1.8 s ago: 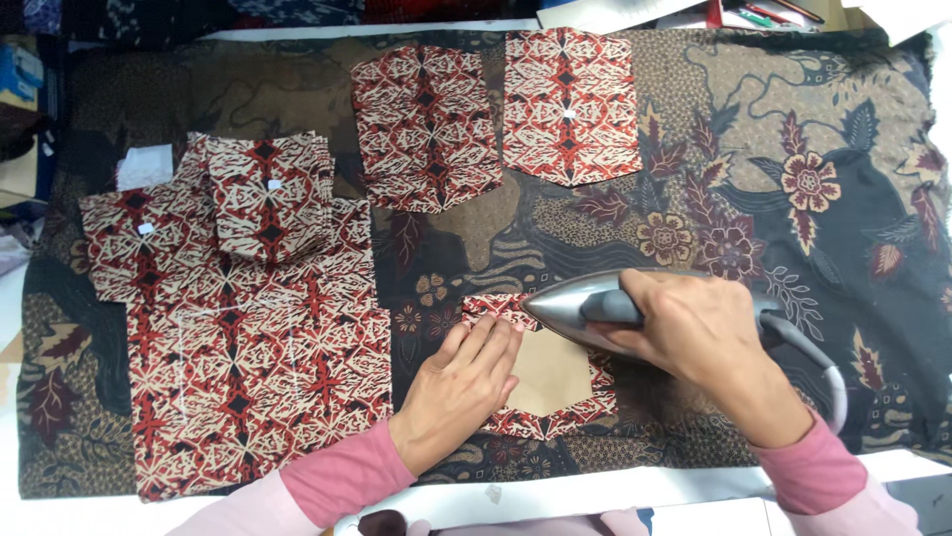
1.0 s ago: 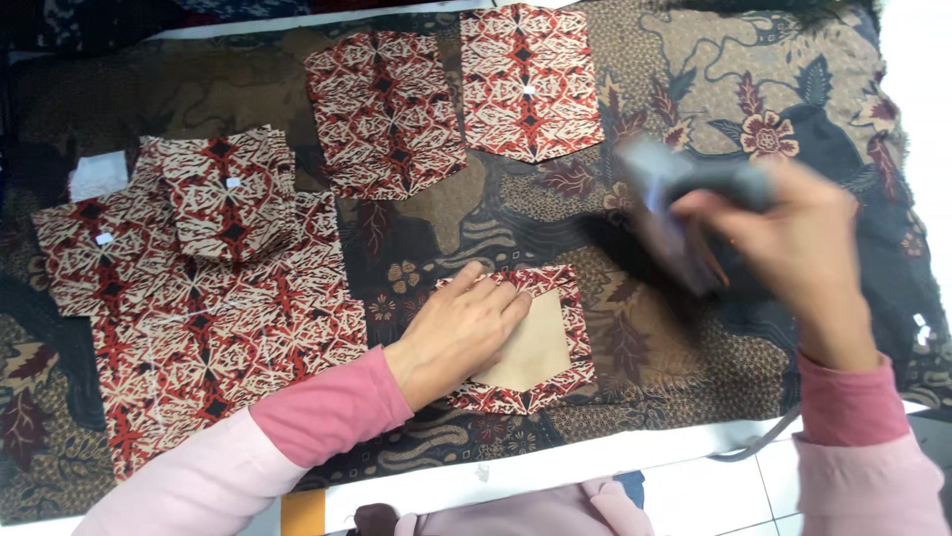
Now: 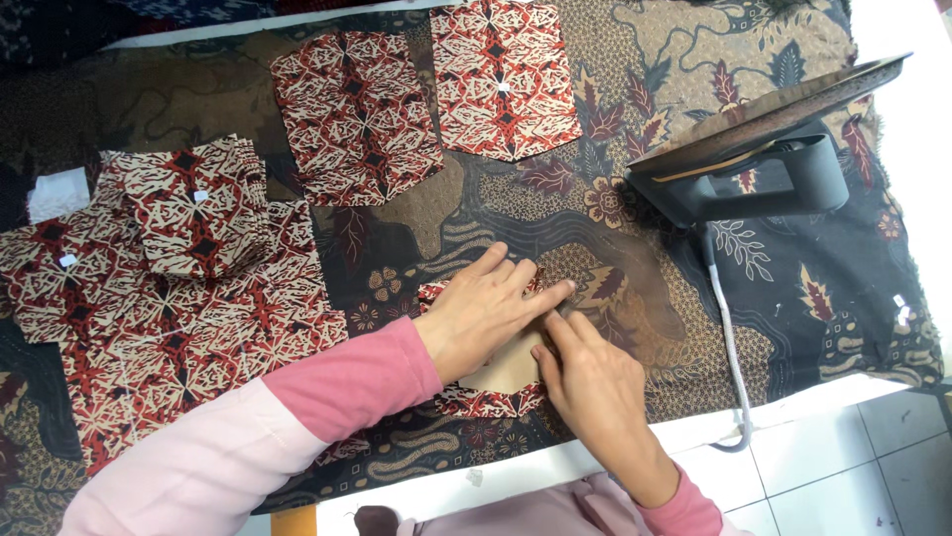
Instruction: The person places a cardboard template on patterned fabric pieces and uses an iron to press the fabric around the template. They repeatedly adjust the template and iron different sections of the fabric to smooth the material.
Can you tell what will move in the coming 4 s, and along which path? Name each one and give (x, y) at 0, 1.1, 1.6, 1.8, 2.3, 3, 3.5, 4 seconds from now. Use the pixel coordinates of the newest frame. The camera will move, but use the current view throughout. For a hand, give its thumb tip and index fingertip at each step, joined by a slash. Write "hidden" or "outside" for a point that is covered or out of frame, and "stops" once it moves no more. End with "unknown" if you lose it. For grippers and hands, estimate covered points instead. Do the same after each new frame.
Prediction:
grey electric iron: (762, 152) (685, 264) (637, 351) (635, 386) (599, 261) (586, 250) (586, 250) (569, 248)
tan cardboard pocket template: (506, 357) (509, 349) (505, 358) (500, 355) (509, 348) (489, 334) (487, 331) (484, 328)
red patterned pocket fabric piece: (494, 350) (497, 346) (493, 351) (488, 348) (490, 343) (486, 331) (484, 328) (478, 322)
left hand: (517, 314)/(568, 278) (481, 344)/(530, 279) (480, 336)/(530, 280) (479, 336)/(526, 280) (488, 359)/(513, 322) (530, 405)/(532, 371) (519, 386)/(521, 367) (508, 385)/(532, 367)
right hand: (535, 347)/(545, 318) (677, 264)/(729, 265) (578, 350)/(624, 336) (597, 414)/(622, 378) (559, 275)/(585, 245) (547, 405)/(552, 366) (558, 377)/(544, 358) (535, 260)/(563, 205)

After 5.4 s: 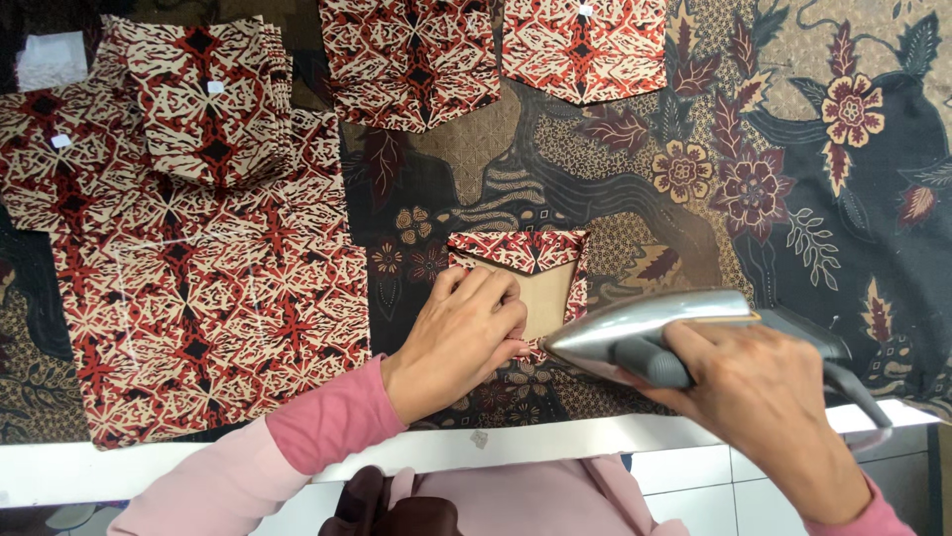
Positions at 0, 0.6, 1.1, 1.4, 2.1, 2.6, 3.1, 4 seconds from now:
grey electric iron: (684, 342) (590, 356) (769, 208) (829, 132) (837, 126) (837, 126) (837, 126) (861, 121)
tan cardboard pocket template: (533, 295) (532, 291) (533, 259) (532, 280) (530, 275) (526, 276) (529, 274) (527, 262)
red patterned pocket fabric piece: (521, 290) (533, 279) (523, 257) (523, 282) (526, 277) (525, 272) (529, 267) (527, 261)
left hand: (524, 353)/(515, 333) (505, 231)/(515, 209) (474, 273)/(463, 246) (476, 316)/(456, 275) (479, 356)/(492, 331) (484, 345)/(492, 321) (473, 337)/(493, 310) (464, 319)/(537, 311)
right hand: (635, 382)/(679, 355) (524, 378)/(573, 361) (766, 209)/(789, 201) (817, 179)/(823, 168) (542, 383)/(565, 310) (549, 361)/(570, 315) (571, 327)/(566, 306) (861, 155)/(903, 141)

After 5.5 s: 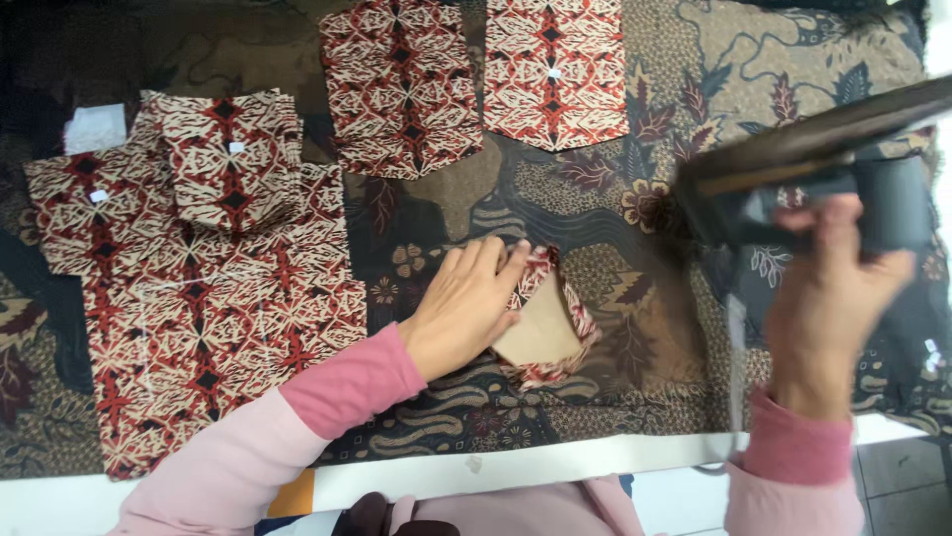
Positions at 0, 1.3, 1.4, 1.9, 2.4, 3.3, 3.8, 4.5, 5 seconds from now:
grey electric iron: (803, 171) (783, 171) (783, 171) (783, 171) (783, 171) (783, 171) (783, 171) (712, 215) (615, 268)
tan cardboard pocket template: (535, 320) (396, 261) (387, 247) stops
red patterned pocket fabric piece: (541, 316) (535, 329) (529, 328) (526, 328) (528, 330) (540, 331) (538, 330) (529, 323) (521, 327)
left hand: (513, 316)/(519, 245) (349, 231)/(342, 171) (439, 257)/(434, 208) (473, 284)/(487, 270) (498, 291)/(477, 258) (536, 298)/(562, 268) (536, 301)/(563, 271) (527, 307)/(537, 286) (439, 297)/(457, 281)
right hand: (827, 194)/(825, 193) (568, 281)/(577, 262) (561, 276)/(566, 259) (541, 308)/(529, 283) (536, 323)/(528, 286) (600, 304)/(576, 275) (596, 300)/(577, 273) (720, 227)/(765, 221) (583, 305)/(627, 273)

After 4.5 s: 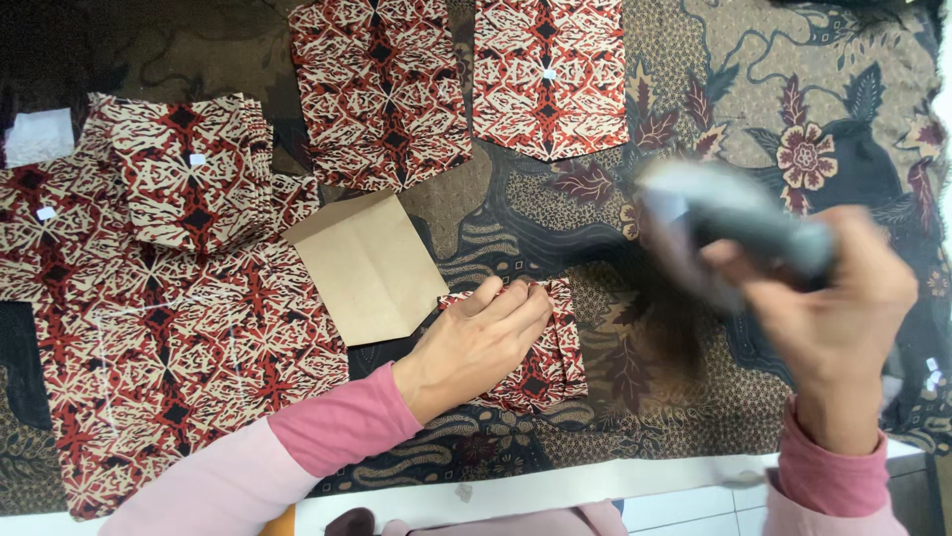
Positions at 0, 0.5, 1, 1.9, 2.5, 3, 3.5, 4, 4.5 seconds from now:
grey electric iron: (721, 238) (616, 294) (587, 289) (590, 291) (584, 286) (840, 175) (804, 206) stops
red patterned pocket fabric piece: (524, 348) (515, 353) (514, 359) (523, 369) (538, 371) (538, 360) (530, 354) (425, 440) (382, 406)
left hand: (521, 330)/(533, 306) (428, 321)/(446, 303) (449, 371)/(444, 327) (495, 385)/(483, 329) (538, 374)/(551, 347) (579, 309)/(588, 300) (575, 296)/(596, 274) (386, 413)/(397, 398) (324, 377)/(302, 323)
right hand: (729, 251)/(778, 245) (581, 330)/(628, 297) (550, 322)/(600, 289) (557, 320)/(597, 287) (540, 312)/(576, 284) (879, 186)/(874, 182) (578, 388)/(589, 359) (569, 329)/(570, 304) (429, 343)/(440, 328)

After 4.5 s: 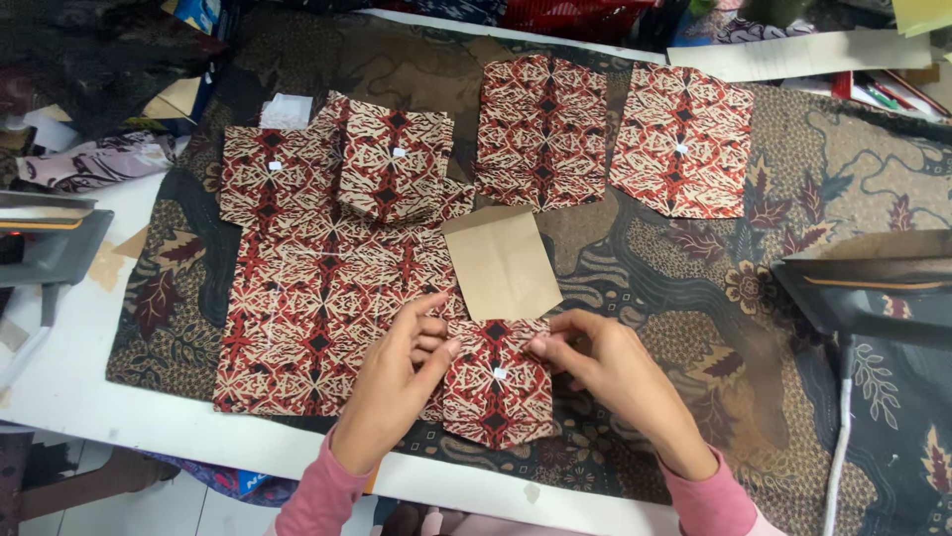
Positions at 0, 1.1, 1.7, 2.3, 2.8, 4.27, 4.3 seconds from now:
tan cardboard pocket template: (501, 264) (501, 264) (501, 264) (501, 264) (502, 262) (591, 317) (599, 325)
red patterned pocket fabric piece: (498, 381) (387, 143) (397, 156) (388, 155) (403, 176) stops
red patterned pocket fabric piece: (681, 141) (681, 141) (681, 141) (681, 141) (695, 131) (641, 362) (647, 364)
left hand: (455, 346)/(448, 298) (351, 86)/(340, 60) (406, 133)/(428, 90) (444, 178)/(447, 103) (527, 336)/(533, 294) (570, 405)/(597, 374) (580, 420)/(606, 385)
right hand: (542, 343)/(547, 338) (417, 158)/(463, 89) (424, 163)/(438, 101) (619, 194)/(624, 166) (693, 195)/(687, 190) (620, 442)/(636, 419) (628, 433)/(644, 412)

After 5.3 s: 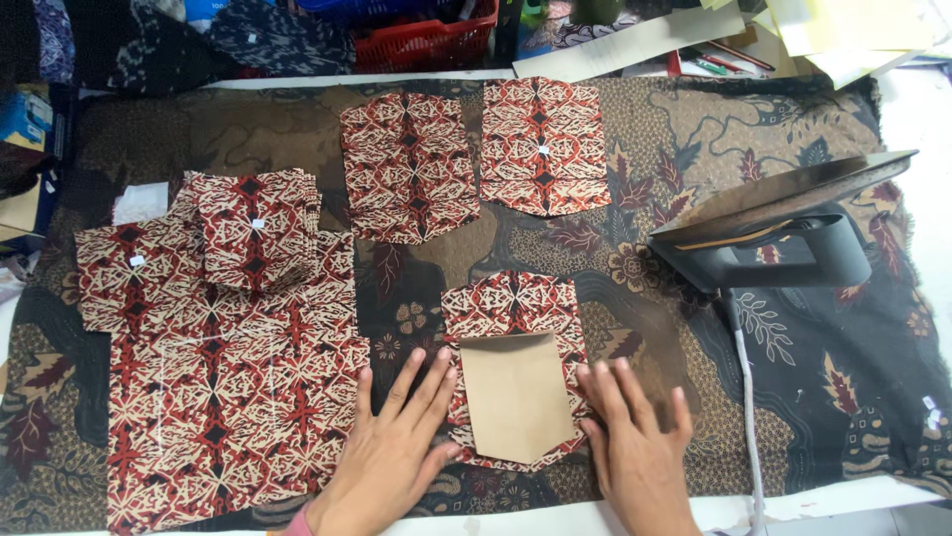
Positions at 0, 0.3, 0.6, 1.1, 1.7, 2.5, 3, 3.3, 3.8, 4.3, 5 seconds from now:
tan cardboard pocket template: (516, 396) (516, 396) (512, 396) (515, 380) (520, 380) stops
left hand: (455, 444)/(451, 368) (467, 418)/(444, 338) (477, 422)/(474, 359) (480, 430)/(474, 343) (481, 435)/(478, 341) (489, 439)/(484, 344) (491, 436)/(485, 344) (492, 447)/(482, 342) (493, 444)/(481, 342) (490, 444)/(483, 344) (489, 453)/(483, 346)
right hand: (585, 423)/(595, 371) (570, 390)/(585, 331) (545, 397)/(545, 349) (549, 389)/(552, 340) (561, 406)/(565, 330) (569, 404)/(567, 336) (571, 402)/(565, 342) (571, 401)/(565, 342) (570, 400)/(563, 339) (569, 400)/(563, 340) (566, 405)/(569, 330)

